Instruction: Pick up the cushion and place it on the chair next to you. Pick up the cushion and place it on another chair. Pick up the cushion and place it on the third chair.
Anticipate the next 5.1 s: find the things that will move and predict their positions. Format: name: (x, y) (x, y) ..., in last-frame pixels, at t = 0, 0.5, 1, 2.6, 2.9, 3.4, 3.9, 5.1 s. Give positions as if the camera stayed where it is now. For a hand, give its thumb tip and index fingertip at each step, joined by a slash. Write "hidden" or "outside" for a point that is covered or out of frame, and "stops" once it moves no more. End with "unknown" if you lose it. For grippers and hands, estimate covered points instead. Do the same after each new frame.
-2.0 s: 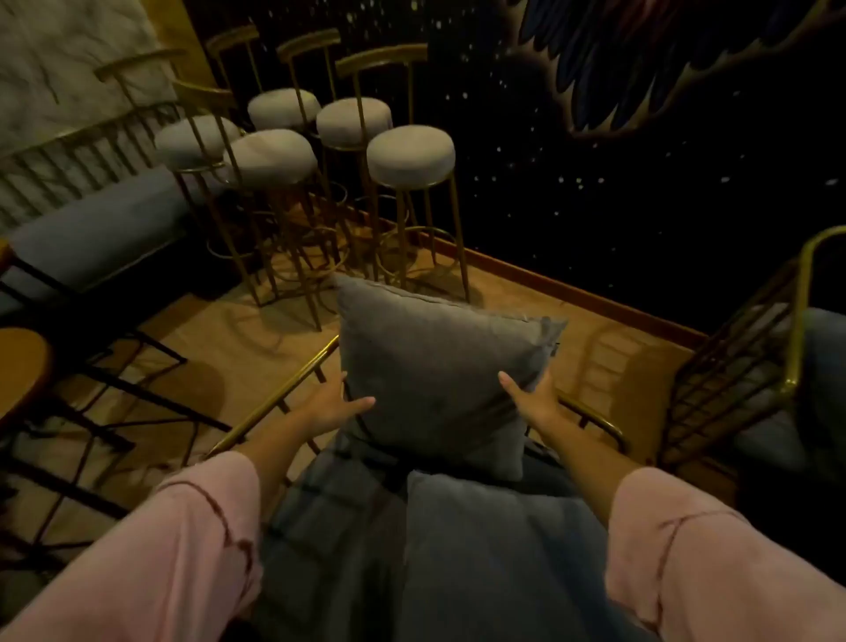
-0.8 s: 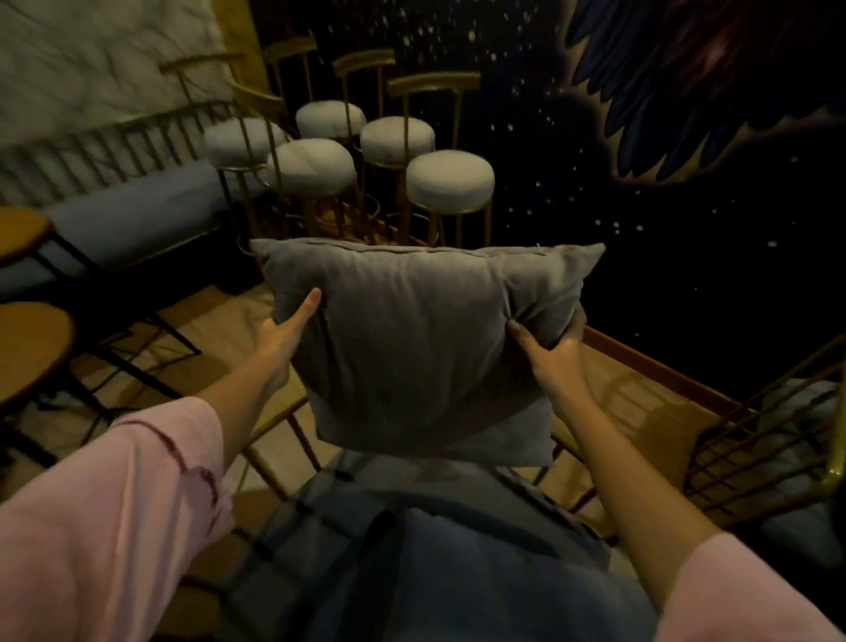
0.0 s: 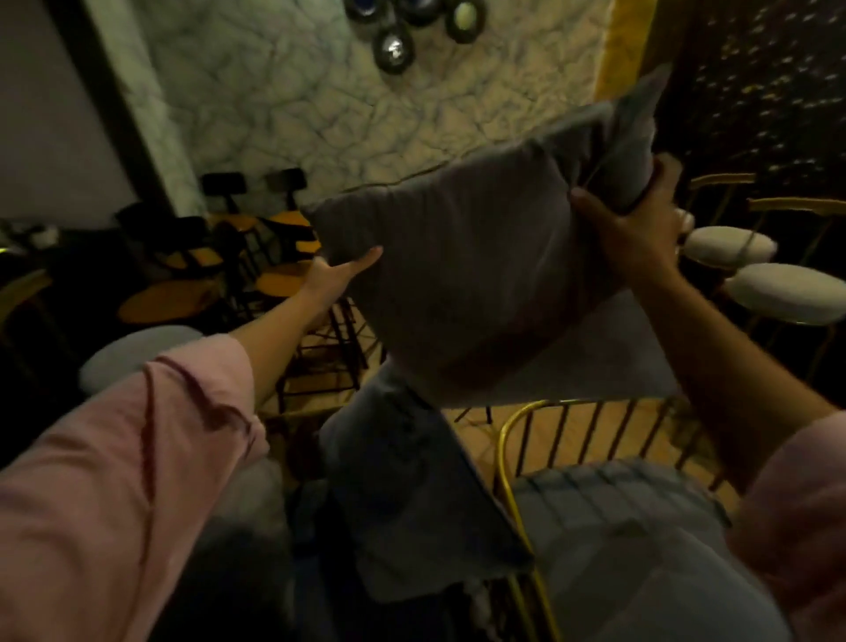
grey square cushion: (502, 265) (313, 328) (261, 496) hidden hidden hidden hidden (287, 485)
blue square cushion: (674, 596) hidden hidden outside outside outside (664, 606) (654, 611)
left hand: (382, 251)/(353, 244) (159, 236)/(115, 239) (212, 451)/(161, 423) (684, 586)/(663, 595) (705, 598)/(655, 597) (662, 582)/(630, 596) (626, 565)/(605, 581) (301, 534)/(272, 529)
right hand: (579, 190)/(640, 161) (390, 189)/(440, 180) (313, 395)/(335, 372) outside outside outside (768, 542)/(774, 537) (463, 480)/(471, 464)

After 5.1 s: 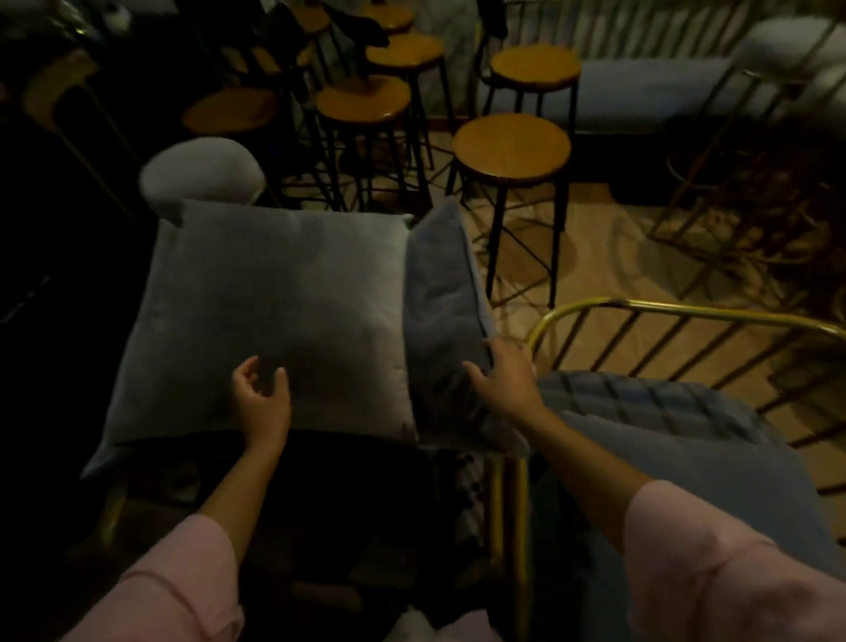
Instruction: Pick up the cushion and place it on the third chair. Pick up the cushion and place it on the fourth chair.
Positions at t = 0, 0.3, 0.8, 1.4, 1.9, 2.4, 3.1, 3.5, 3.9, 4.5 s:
grey square cushion: (271, 322) (275, 312) (266, 330) (398, 225) (743, 258) (786, 300) (730, 353) (734, 342) stops
blue-grey square cushion: (447, 324) (447, 324) (447, 324) (447, 324) (447, 324) (447, 324) (447, 324) (447, 324) (426, 336) (438, 346)
left hand: (278, 371)/(254, 359) (207, 317)/(171, 310) (169, 286)/(171, 316) (276, 161)/(293, 182) (648, 157)/(628, 160) (737, 256)/(664, 252) (631, 328)/(590, 313) (427, 349)/(422, 342) (336, 378)/(327, 378) (354, 343)/(358, 368)
right hand: (459, 364)/(478, 349) (362, 328)/(392, 337) (354, 266)/(382, 302) (522, 195)/(559, 205) outside outside (808, 383)/(825, 379) (637, 353)/(628, 359) (467, 350)/(487, 333) (422, 351)/(478, 310)

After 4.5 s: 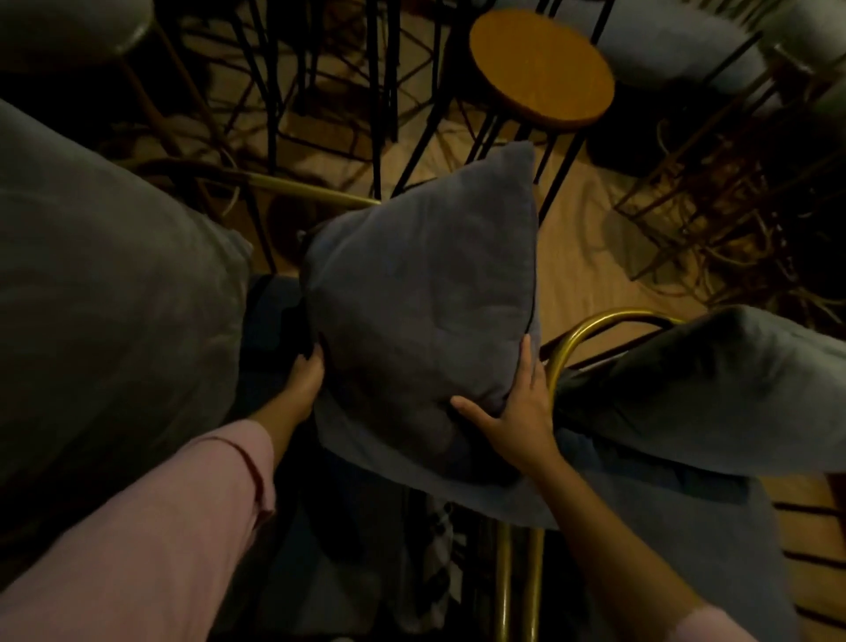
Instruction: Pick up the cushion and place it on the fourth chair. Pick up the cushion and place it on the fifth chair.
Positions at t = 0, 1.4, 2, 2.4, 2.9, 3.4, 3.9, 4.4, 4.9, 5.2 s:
blue-grey square cushion: (426, 338) (524, 499) (649, 543) (627, 519) (669, 513) stops
grey square cushion: (112, 311) (112, 311) (112, 311) (112, 311) (112, 311) (112, 311) (60, 318) (89, 322) (249, 431) (251, 472)
left hand: (316, 330)/(311, 355) (415, 532)/(455, 564) outside/(666, 578) outside/(674, 583) (419, 552)/(392, 495) (15, 404)/outside (8, 347)/outside outside (104, 438)/(71, 400) (149, 503)/(99, 448)
right hand: (454, 397)/(527, 331) outside/(809, 640) outside outside (703, 596)/(714, 551) (328, 474)/(331, 489) (223, 367)/(228, 396) (232, 332)/(222, 355) (326, 453)/(360, 435) (326, 481)/(351, 476)

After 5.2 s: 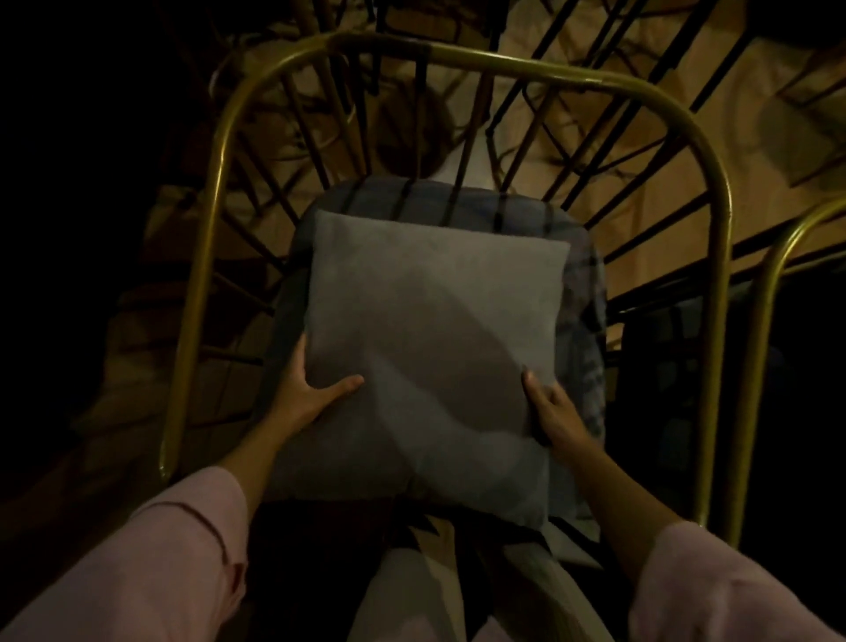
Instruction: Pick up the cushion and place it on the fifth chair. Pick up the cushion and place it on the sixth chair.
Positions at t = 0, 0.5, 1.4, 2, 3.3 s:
blue-grey square cushion: outside outside (793, 472) (756, 389) (471, 153)
left hand: (361, 379)/(306, 333) (494, 433)/(422, 367) outside outside (357, 3)/(328, 48)
right hand: (524, 369)/(524, 373) (655, 446)/(682, 418) outside outside (646, 67)/(631, 117)

